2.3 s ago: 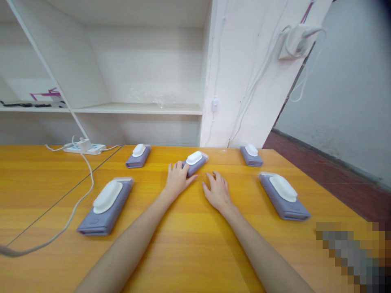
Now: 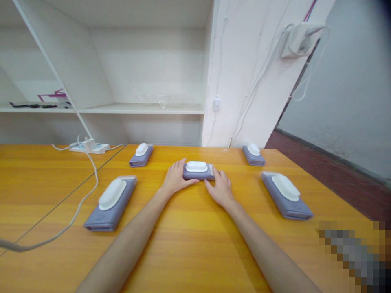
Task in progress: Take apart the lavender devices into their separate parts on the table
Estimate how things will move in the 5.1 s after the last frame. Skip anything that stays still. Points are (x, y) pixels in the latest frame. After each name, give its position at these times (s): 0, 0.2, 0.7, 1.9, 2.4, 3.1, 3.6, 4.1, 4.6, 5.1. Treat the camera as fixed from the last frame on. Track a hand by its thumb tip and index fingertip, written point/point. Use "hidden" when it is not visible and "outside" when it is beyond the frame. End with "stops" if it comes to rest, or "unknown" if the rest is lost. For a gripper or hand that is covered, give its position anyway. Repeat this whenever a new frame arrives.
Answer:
clear plastic cap: (212, 170) (212, 171) (212, 172) (215, 177) (216, 177) (217, 176) (218, 177) (218, 177) (217, 175) (216, 173)
small white device head: hidden hidden hidden (214, 177) (214, 177) (215, 176) (216, 177) (216, 176) (209, 166) (212, 170)
left hand: (197, 181)/(187, 159) (197, 181)/(187, 159) (197, 181)/(187, 160) (198, 188)/(191, 166) (197, 187)/(189, 164) (198, 186)/(189, 163) (198, 187)/(189, 164) (198, 186)/(189, 164) (193, 178)/(181, 160) (195, 181)/(185, 161)
right hand: (207, 180)/(213, 167) (208, 180)/(213, 167) (207, 179)/(211, 167) (205, 188)/(210, 166) (205, 189)/(210, 169) (207, 189)/(210, 169) (209, 189)/(210, 169) (211, 190)/(210, 169) (208, 181)/(217, 167) (208, 181)/(217, 164)

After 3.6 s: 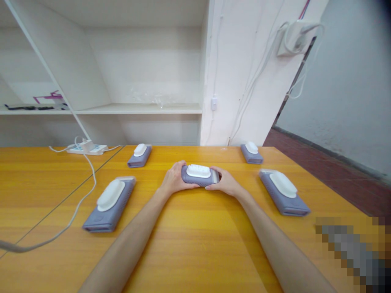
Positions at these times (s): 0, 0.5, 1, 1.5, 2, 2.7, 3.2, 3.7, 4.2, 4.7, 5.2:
lavender device body with white oval top: (199, 174) (198, 174) (191, 166) (194, 170) (196, 173) (197, 174) (195, 171) (192, 168) stops
clear plastic cap: (216, 176) (216, 176) (216, 174) (214, 172) hidden hidden hidden (207, 179) stops
small white device head: (214, 176) (214, 175) (208, 165) (211, 169) (214, 172) (214, 174) (217, 173) (216, 169) (217, 168) (210, 171) (212, 170)
left hand: (196, 186)/(187, 163) (197, 186)/(187, 163) (192, 177)/(179, 160) (193, 180)/(183, 161) (194, 183)/(187, 163) (194, 185)/(187, 164) (193, 183)/(185, 163) (192, 180)/(182, 161) (190, 177)/(179, 159) stops
right hand: (208, 188)/(209, 168) (209, 189)/(209, 168) (206, 180)/(215, 166) (206, 180)/(215, 163) (204, 184)/(211, 166) (204, 185)/(212, 169) (206, 182)/(218, 171) (214, 174)/(220, 166) (215, 171)/(221, 167) (209, 175)/(212, 170) (209, 176)/(212, 166)

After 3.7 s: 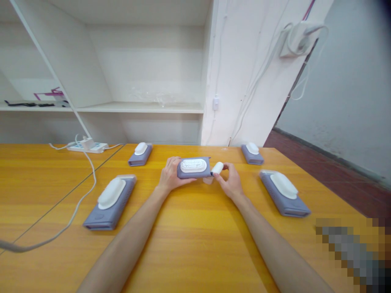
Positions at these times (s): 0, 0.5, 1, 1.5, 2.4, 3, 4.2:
left hand: (193, 180)/(183, 160) (192, 176)/(180, 158) (192, 176)/(179, 158) (192, 176)/(180, 158) (194, 184)/(186, 161) (201, 184)/(194, 162) (203, 175)/(193, 162)
right hand: (215, 173)/(221, 166) (216, 170)/(222, 167) (210, 175)/(213, 169) (210, 175)/(213, 166) (203, 184)/(210, 162) (202, 185)/(205, 168) (200, 185)/(206, 170)

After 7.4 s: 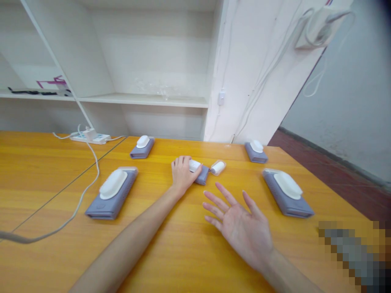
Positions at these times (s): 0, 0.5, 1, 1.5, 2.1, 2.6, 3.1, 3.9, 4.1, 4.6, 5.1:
right hand: (245, 190)/(217, 184) (243, 192)/(214, 186) (241, 192)/(211, 188) (238, 191)/(211, 189) (207, 178)/(210, 185) (201, 182)/(204, 168) stops

